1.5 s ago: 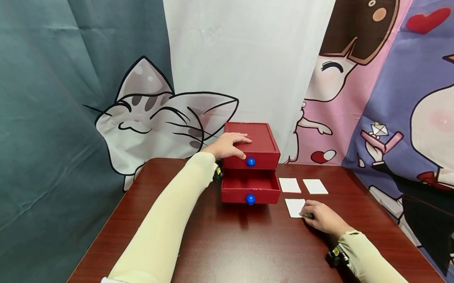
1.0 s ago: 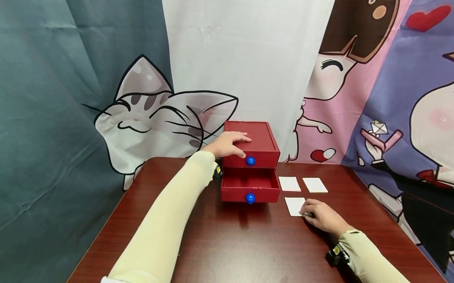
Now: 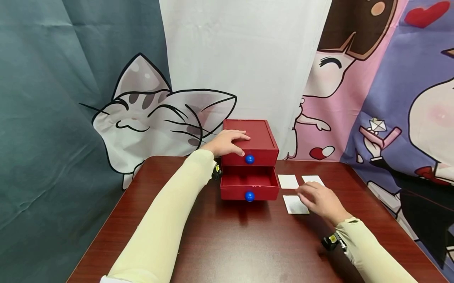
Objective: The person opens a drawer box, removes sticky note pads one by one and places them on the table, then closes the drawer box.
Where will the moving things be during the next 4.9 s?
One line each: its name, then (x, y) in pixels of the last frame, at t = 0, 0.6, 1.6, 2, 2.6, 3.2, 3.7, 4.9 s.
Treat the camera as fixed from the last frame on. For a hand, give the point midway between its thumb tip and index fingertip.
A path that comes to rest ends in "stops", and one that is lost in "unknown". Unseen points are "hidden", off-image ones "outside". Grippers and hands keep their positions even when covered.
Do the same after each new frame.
red drawer with blue knob: (250, 189) (249, 189) (248, 176) (249, 173) stops
right hand: (298, 196) (253, 196) (247, 183) (246, 178) (245, 176) (245, 176) (245, 174) (243, 197)

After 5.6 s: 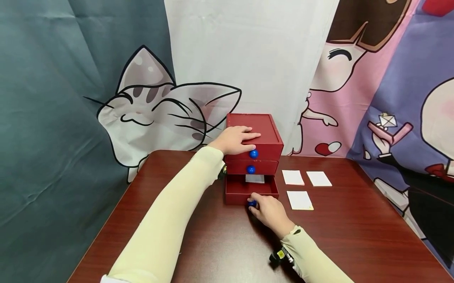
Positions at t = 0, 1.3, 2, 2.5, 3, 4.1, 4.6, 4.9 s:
white sticky note pad: (255, 178) (253, 179) (253, 180) (252, 186) (252, 186) hidden (299, 178) (322, 192)
right hand: (249, 206) (246, 189) (246, 192) (252, 189) (257, 190) unknown

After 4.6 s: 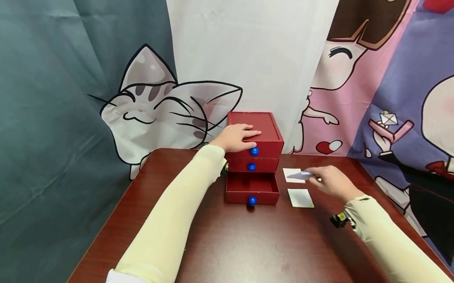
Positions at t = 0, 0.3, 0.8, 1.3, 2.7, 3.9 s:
red drawer with blue knob: (253, 193) (253, 193) (253, 193) (253, 193) (252, 192) (251, 178)
white sticky note pad: (300, 175) (323, 190) (329, 196) stops
right hand: (309, 177) (331, 191) (336, 202) (335, 206) (251, 203) (249, 182)

